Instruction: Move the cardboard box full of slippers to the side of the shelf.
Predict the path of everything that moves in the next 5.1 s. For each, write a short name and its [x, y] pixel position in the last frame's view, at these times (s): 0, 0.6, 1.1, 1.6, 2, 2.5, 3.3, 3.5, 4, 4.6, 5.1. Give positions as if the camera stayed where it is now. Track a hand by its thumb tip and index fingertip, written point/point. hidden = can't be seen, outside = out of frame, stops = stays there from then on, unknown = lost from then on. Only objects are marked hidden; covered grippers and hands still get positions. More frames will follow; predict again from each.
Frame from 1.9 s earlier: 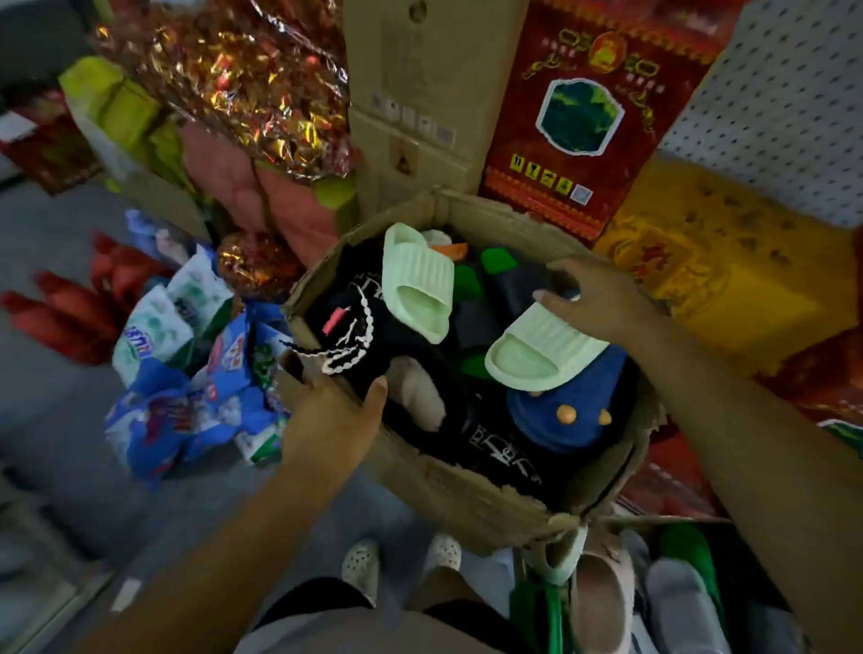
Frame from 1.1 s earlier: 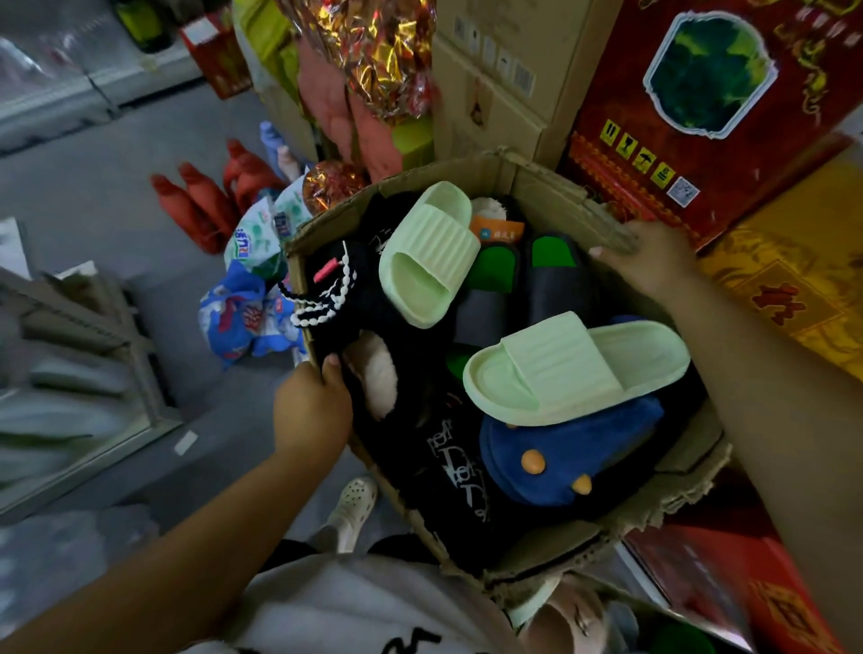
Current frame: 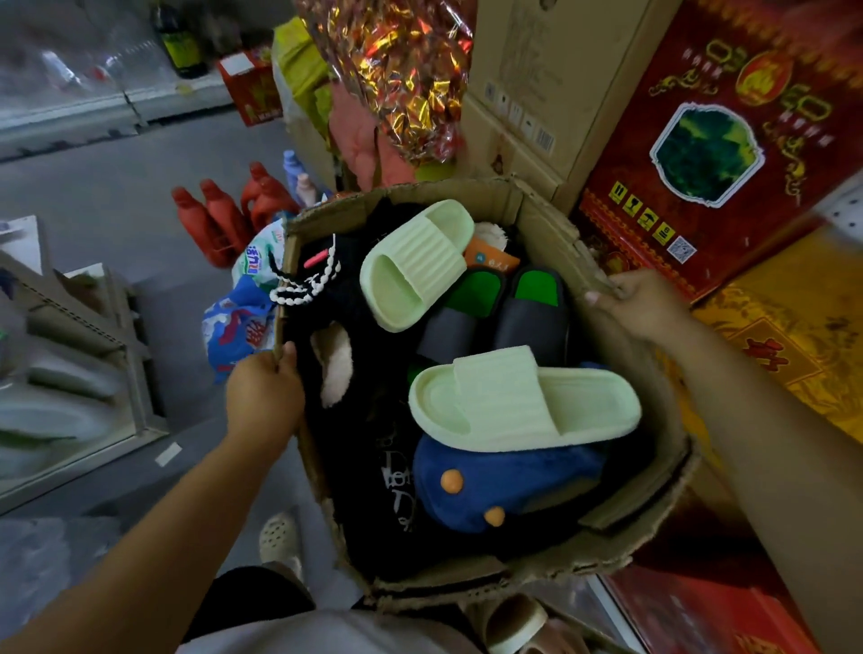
worn cardboard box with mint-green slides: [465, 388] [241, 393] outside outside outside outside hidden hidden hidden outside outside
left hand: [285, 342]/[281, 388] [11, 356]/[21, 402] outside outside outside unknown
right hand: [586, 295]/[591, 294] [396, 282]/[402, 278] [150, 307]/[161, 312] outside/[0, 365] outside outside outside unknown

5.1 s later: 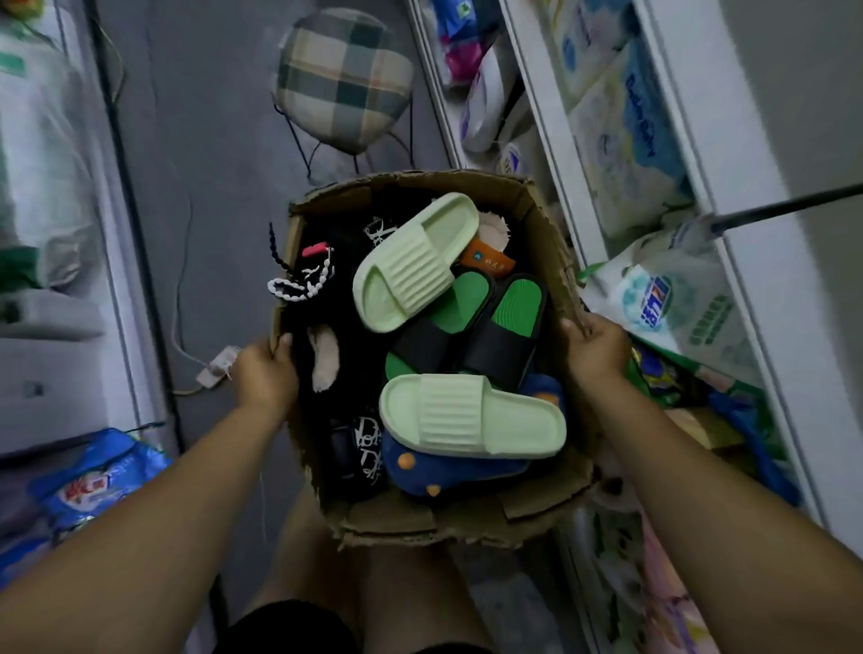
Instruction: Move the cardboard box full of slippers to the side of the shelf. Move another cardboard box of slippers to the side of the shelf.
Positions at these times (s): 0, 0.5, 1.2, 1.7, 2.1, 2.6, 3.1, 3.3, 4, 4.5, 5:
left hand: [283, 337]/[283, 368] [296, 343]/[300, 368] [330, 358]/[298, 334] [369, 389]/[377, 300] [404, 537]/[461, 442] outside outside outside outside unknown
right hand: [565, 323]/[565, 326] [567, 307]/[563, 314] [547, 347]/[579, 322] [547, 478]/[649, 425] outside outside outside outside outside outside outside

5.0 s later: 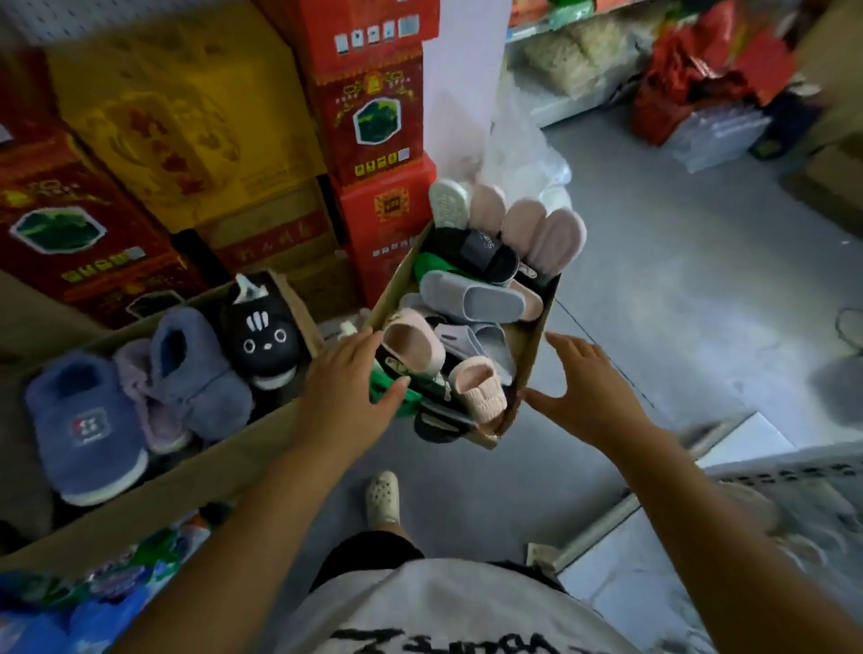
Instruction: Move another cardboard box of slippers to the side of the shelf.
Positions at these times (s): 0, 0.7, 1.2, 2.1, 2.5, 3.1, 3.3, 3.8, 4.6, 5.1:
cardboard box with pink, grey and black slides: [461, 317] [461, 317] [461, 317] [463, 313] [468, 319] [486, 305] [496, 321] [461, 336] outside outside
left hand: [407, 377]/[377, 338] [409, 282]/[397, 260] [415, 284]/[399, 271] [400, 279]/[395, 290] [401, 277]/[395, 287] [397, 255]/[391, 269] [391, 277]/[389, 292] [317, 337]/[321, 367] outside outside
right hand: [517, 388]/[546, 329] [528, 337]/[561, 314] [526, 333]/[551, 327] [532, 341]/[531, 340] [547, 338]/[548, 339] [581, 321]/[588, 319] [594, 323]/[599, 312] [552, 283]/[548, 269] [310, 506]/[284, 480] outside

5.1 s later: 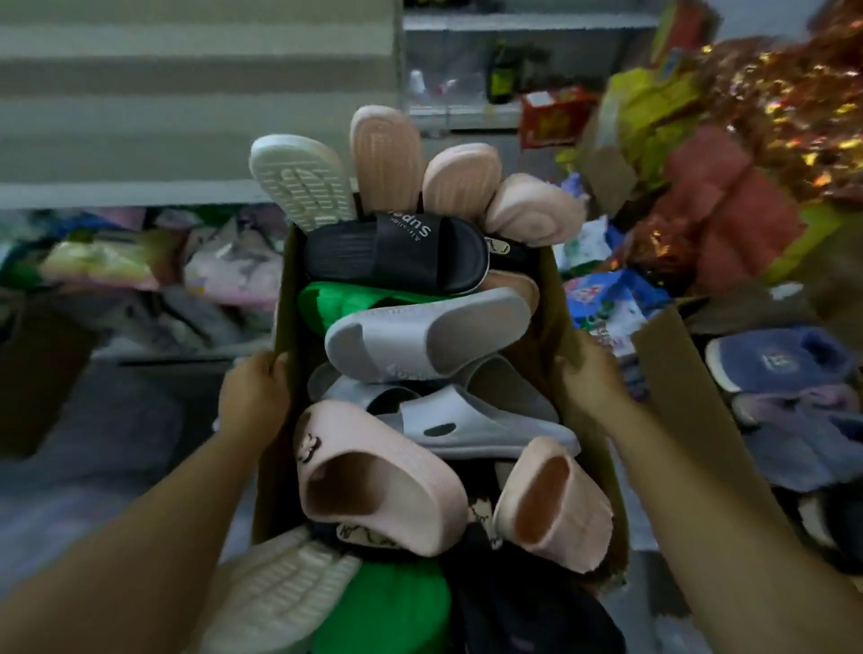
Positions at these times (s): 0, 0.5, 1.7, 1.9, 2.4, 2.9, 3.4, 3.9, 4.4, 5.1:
cardboard box with pink, grey and black slides: [434, 388] [297, 469] outside outside outside outside outside outside outside outside
left hand: [282, 358]/[279, 378] [103, 565]/[117, 591] outside outside outside outside outside outside outside outside
right hand: [560, 361]/[556, 345] [389, 373]/[380, 357] outside outside outside outside outside outside outside outside

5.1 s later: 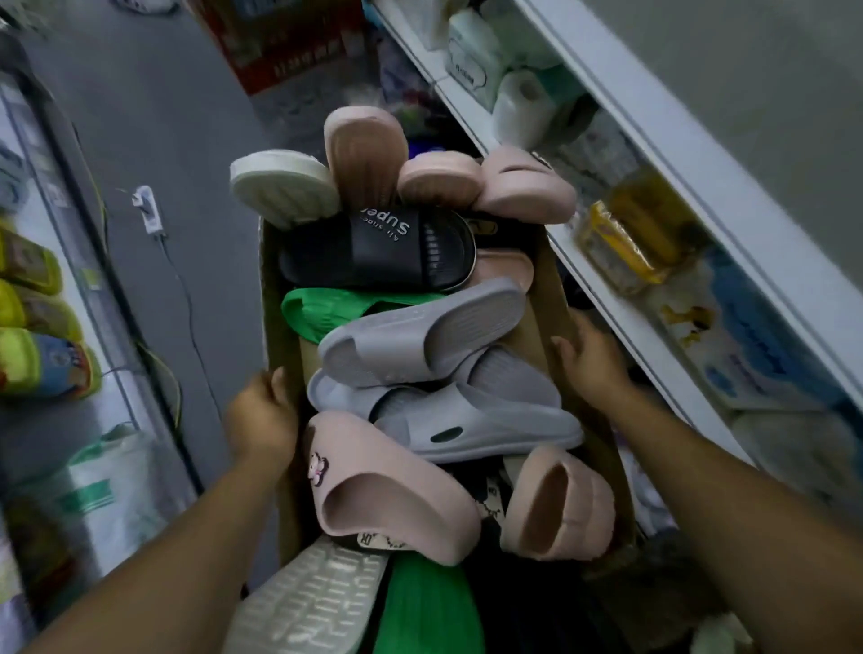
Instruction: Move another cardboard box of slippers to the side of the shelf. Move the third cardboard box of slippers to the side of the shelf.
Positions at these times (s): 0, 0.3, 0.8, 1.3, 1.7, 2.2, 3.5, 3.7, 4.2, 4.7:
cardboard box with pink, grey and black slides: [434, 380] [441, 394] [445, 403] [439, 408] [441, 405] [441, 385] [410, 290] [410, 290] [410, 290] hidden
left hand: [274, 369]/[277, 400] [310, 361]/[310, 384] [333, 369]/[335, 390] [326, 382]/[328, 403] [329, 393]/[326, 415] [351, 396]/[325, 370] outside outside unknown
right hand: [557, 338]/[556, 313] [549, 327]/[547, 307] [539, 325]/[539, 309] [534, 330]/[535, 317] [519, 332]/[523, 314] [526, 367]/[540, 347] outside outside unknown

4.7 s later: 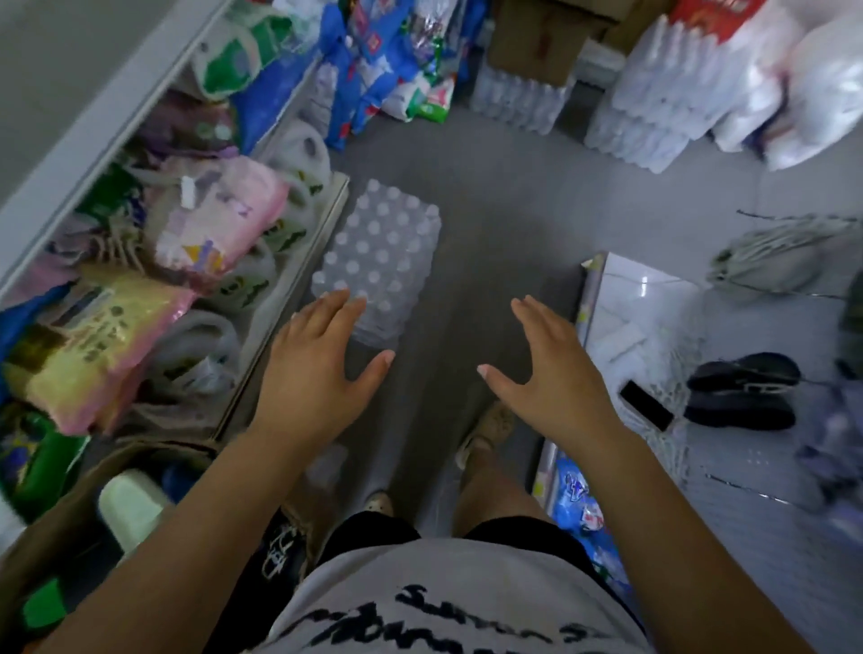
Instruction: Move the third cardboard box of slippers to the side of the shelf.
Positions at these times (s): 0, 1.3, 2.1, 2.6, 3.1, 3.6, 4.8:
left hand: [387, 351]/[357, 303] outside outside outside outside outside outside
right hand: [482, 363]/[516, 296] outside outside outside outside outside outside

